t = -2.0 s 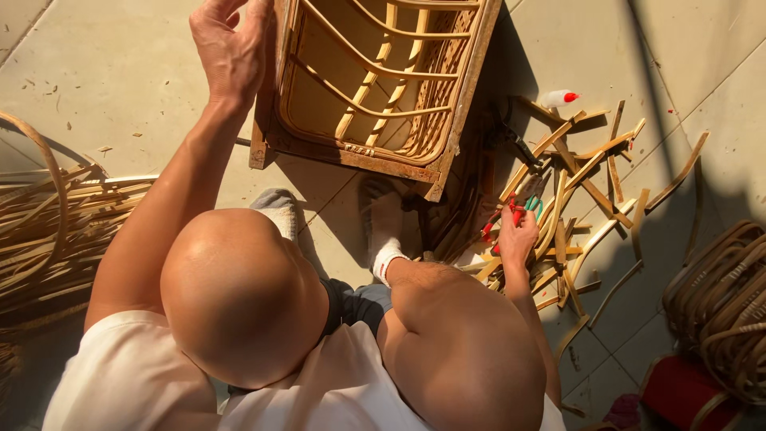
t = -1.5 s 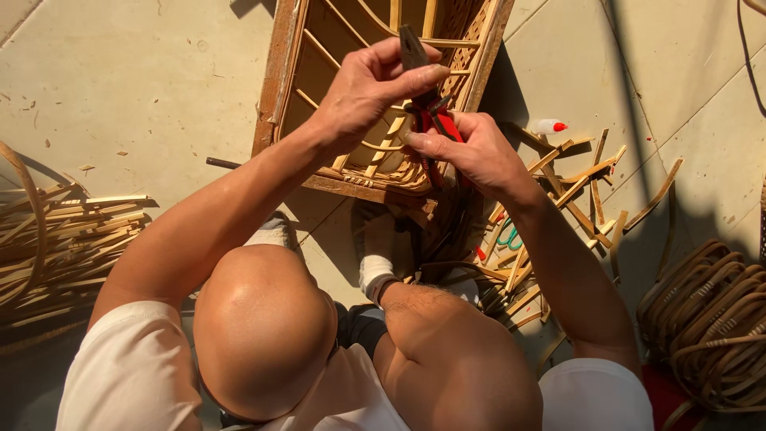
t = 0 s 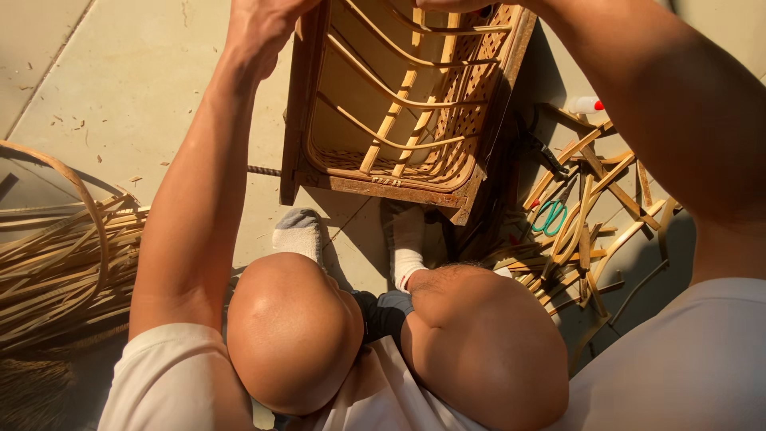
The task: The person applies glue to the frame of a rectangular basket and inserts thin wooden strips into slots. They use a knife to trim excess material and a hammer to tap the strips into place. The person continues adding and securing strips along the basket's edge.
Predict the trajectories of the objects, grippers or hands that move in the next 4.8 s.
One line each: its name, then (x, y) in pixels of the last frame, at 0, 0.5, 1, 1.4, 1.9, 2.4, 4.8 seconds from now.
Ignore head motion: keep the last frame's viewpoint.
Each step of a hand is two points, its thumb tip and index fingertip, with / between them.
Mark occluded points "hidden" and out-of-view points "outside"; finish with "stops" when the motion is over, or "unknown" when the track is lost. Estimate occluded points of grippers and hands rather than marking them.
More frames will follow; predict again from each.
rectangular woven basket in a wooden frame: (401, 84) (401, 84) (392, 91) (392, 111) (389, 133) (386, 133) hidden
red-handled pliers: hidden (444, 34) (404, 68) (368, 99) (374, 99) (345, 142) outside
left hand: outside (324, 22)/outside (296, 69)/(297, 40) (304, 126)/(291, 91) (306, 130)/(293, 93) (295, 145)/(284, 111) unknown
right hand: (448, 24)/(465, 24) (420, 42)/(437, 40) (436, 46)/(454, 43) (399, 136)/(416, 136) (391, 136)/(402, 122) (369, 177)/(390, 178) outside

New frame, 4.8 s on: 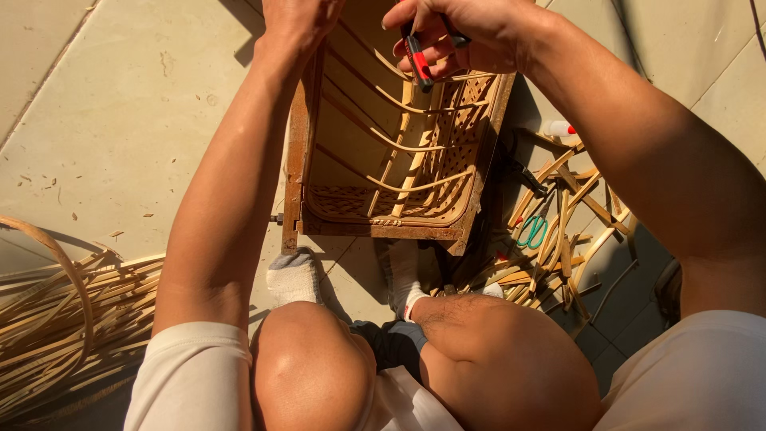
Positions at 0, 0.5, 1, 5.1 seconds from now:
rectangular woven basket in a wooden frame: hidden hidden (392, 124) (402, 104)
red-handled pliers: (421, 42) (389, 34) (424, 42) hidden
right hand: (421, 36)/(394, 29) (388, 26)/(365, 23) (416, 31)/(398, 29) (553, 20)/(554, 33)

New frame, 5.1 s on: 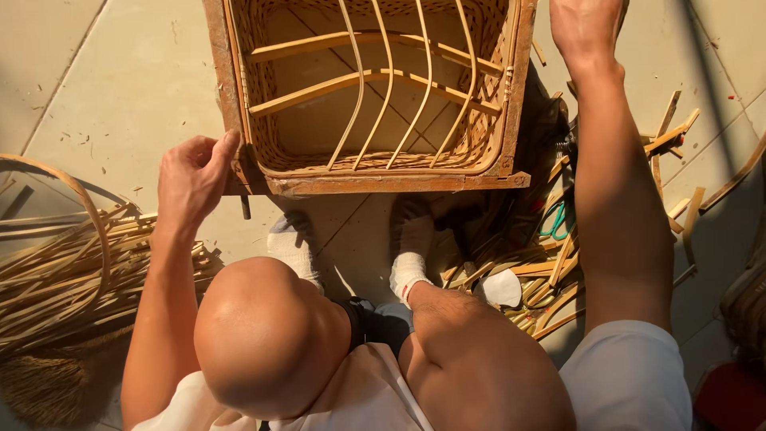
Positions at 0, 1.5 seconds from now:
rectangular woven basket in a wooden frame: (373, 78) (350, 118)
left hand: (235, 137)/(232, 155) (234, 82)/(231, 83)
right hand: outside (346, 77)/(370, 74)

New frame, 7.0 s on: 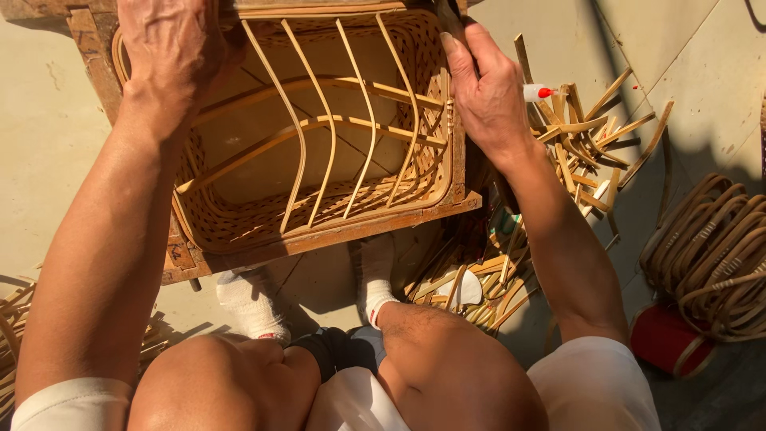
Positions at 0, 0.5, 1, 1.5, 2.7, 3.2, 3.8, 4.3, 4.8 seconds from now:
rectangular woven basket in a wooden frame: (305, 126) (307, 130) (314, 130) (322, 125) (320, 140) (318, 132) (316, 122) (294, 150) (313, 146)
hammer with a dark handle: (452, 24) (420, 32) (420, 26) (388, 31) (408, 99) (444, 22) (503, 101) (487, 196) (411, 249)
left hand: (225, 12)/outside (227, 22)/(207, 16) (166, 57)/outside (191, 143)/(130, 99) (165, 101)/(111, 59) unknown
right hand: (455, 41)/(446, 34) (415, 50)/(409, 21) (400, 46)/(394, 16) (374, 53)/(365, 21) (411, 147)/(400, 124) (458, 20)/(437, 10) (515, 127)/(503, 125) (500, 223)/(491, 212) (417, 266)/(426, 254)

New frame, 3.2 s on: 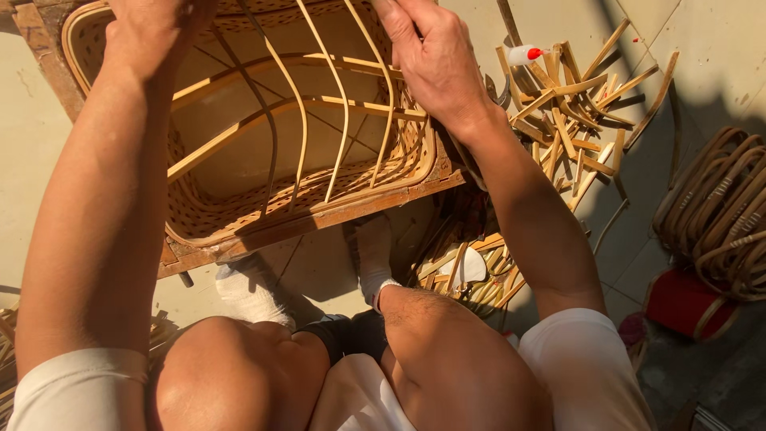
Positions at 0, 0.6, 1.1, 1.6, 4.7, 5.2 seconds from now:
rectangular woven basket in a wooden frame: (275, 131) (273, 122) (265, 154) (285, 150) hidden hidden
hammer with a dark handle: (389, 10) (465, 80) (467, 176) (410, 242) (420, 235) (420, 235)
right hand: (389, 5)/outside (471, 104)/(463, 104) (477, 204)/(468, 193) (414, 257)/(423, 246) outside/(315, 4) (271, 36)/(260, 28)

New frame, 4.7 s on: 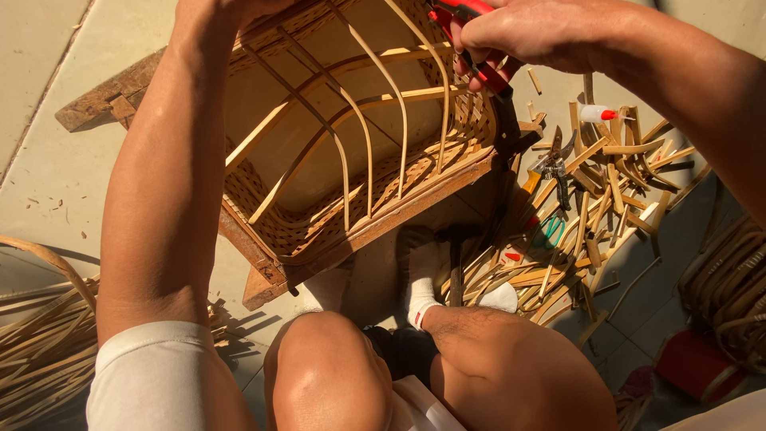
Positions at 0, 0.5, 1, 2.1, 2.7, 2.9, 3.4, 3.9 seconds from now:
rectangular woven basket in a wooden frame: hidden hidden hidden (352, 165) (332, 197) (323, 215) (338, 179) (336, 184)
red-handled pliers: (464, 30) (413, 56) (404, 63) (519, 49) (335, 144) (306, 137) (287, 112) (283, 129)
right hand: (461, 56)/(453, 61) (430, 98)/(405, 81) (425, 118)/(407, 108) (501, 75)/(491, 17) (359, 195)/(324, 158) (323, 181)/(294, 148) (294, 151)/(276, 136) (287, 162)/(273, 145)

